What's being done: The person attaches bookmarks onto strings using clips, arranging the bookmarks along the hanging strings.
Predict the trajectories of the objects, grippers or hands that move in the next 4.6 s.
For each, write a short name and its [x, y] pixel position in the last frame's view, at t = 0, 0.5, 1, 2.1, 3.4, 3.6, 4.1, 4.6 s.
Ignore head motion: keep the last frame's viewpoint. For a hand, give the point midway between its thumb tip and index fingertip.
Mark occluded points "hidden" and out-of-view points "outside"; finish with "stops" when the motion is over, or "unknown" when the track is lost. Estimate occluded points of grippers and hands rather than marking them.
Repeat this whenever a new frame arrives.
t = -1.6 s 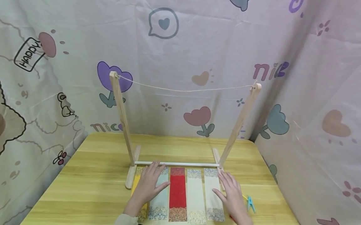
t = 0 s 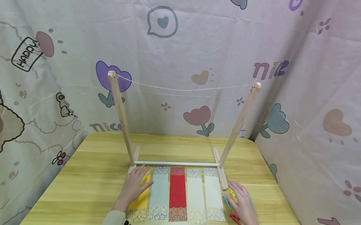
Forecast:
left hand: [147, 176] [145, 178] [144, 179] [145, 183] [143, 182] stops
right hand: [225, 193] [226, 196] [225, 202] [225, 208] [225, 209] [226, 208] [227, 206] [228, 204]

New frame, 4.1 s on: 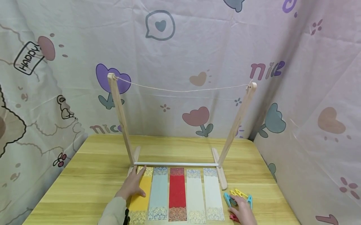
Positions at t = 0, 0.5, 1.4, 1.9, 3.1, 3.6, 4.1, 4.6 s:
yellow bookmark: [141, 195] [141, 194] [138, 187] [139, 185] [147, 179] [149, 178] [152, 176] [155, 174]
blue plastic clip: [228, 199] [229, 197] [230, 192] [231, 191] [234, 176] [233, 171] [233, 164] [233, 157]
left hand: [142, 182] [142, 183] [139, 178] [140, 178] [149, 172] [151, 171] [154, 168] [157, 168]
right hand: [226, 206] [227, 203] [231, 197] [232, 194] [234, 180] [234, 173] [234, 166] [234, 160]

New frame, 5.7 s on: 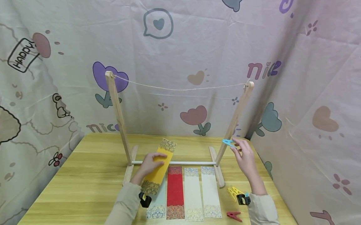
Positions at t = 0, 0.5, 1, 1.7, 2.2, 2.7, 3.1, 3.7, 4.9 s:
yellow bookmark: [160, 166] [162, 162] [165, 157] [169, 153] [172, 150] [175, 147] [180, 143] [186, 139] [198, 129]
blue plastic clip: [228, 143] [227, 137] [225, 132] [225, 126] [228, 119] [230, 112] [233, 104] [238, 95] [238, 84]
left hand: [161, 161] [164, 157] [167, 152] [171, 149] [175, 146] [179, 144] [183, 140] [190, 136] [202, 127]
right hand: [230, 145] [228, 139] [227, 134] [227, 126] [231, 119] [232, 112] [237, 103] [241, 92] [242, 81]

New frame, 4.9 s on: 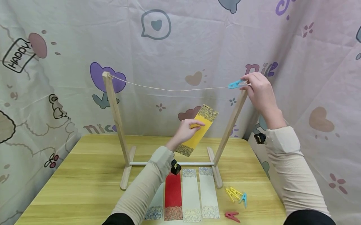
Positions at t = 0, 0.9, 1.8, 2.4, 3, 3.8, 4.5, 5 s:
yellow bookmark: [196, 130] [205, 124] [209, 120] [211, 119] [212, 120] [215, 121] [217, 118] [217, 118]
blue plastic clip: [236, 84] [232, 86] [229, 92] [227, 94] [225, 95] stops
left hand: [200, 127] [207, 122] [212, 118] [214, 116] [215, 117] [215, 122] [209, 121] [204, 120]
right hand: [239, 82] [234, 81] [229, 86] [228, 88] [224, 90] [222, 92] [224, 88] [227, 85]

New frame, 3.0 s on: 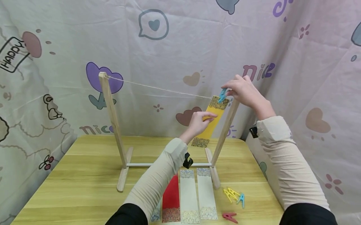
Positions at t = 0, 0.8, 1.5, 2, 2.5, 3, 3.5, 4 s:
left hand: [213, 117] [213, 122] [207, 122] [202, 121] [195, 124] [189, 128] [184, 133] [179, 139]
right hand: [221, 91] [220, 93] [222, 88] [225, 86] [229, 87] [234, 92] [237, 103] [235, 113]

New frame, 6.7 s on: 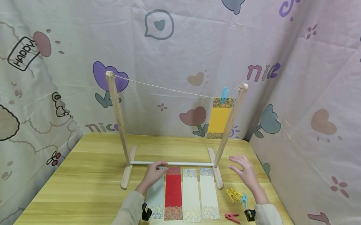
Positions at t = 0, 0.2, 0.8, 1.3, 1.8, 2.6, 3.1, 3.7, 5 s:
yellow plastic clip: [230, 196] [230, 196] [230, 196] [230, 196] [230, 196] [230, 196] [229, 195] [229, 195] [231, 186]
left hand: [164, 168] [162, 169] [160, 175] [160, 180] [158, 184] stops
right hand: [227, 165] [227, 170] [226, 181] [229, 189] [229, 194] [227, 198] [225, 198] [224, 198] [229, 189]

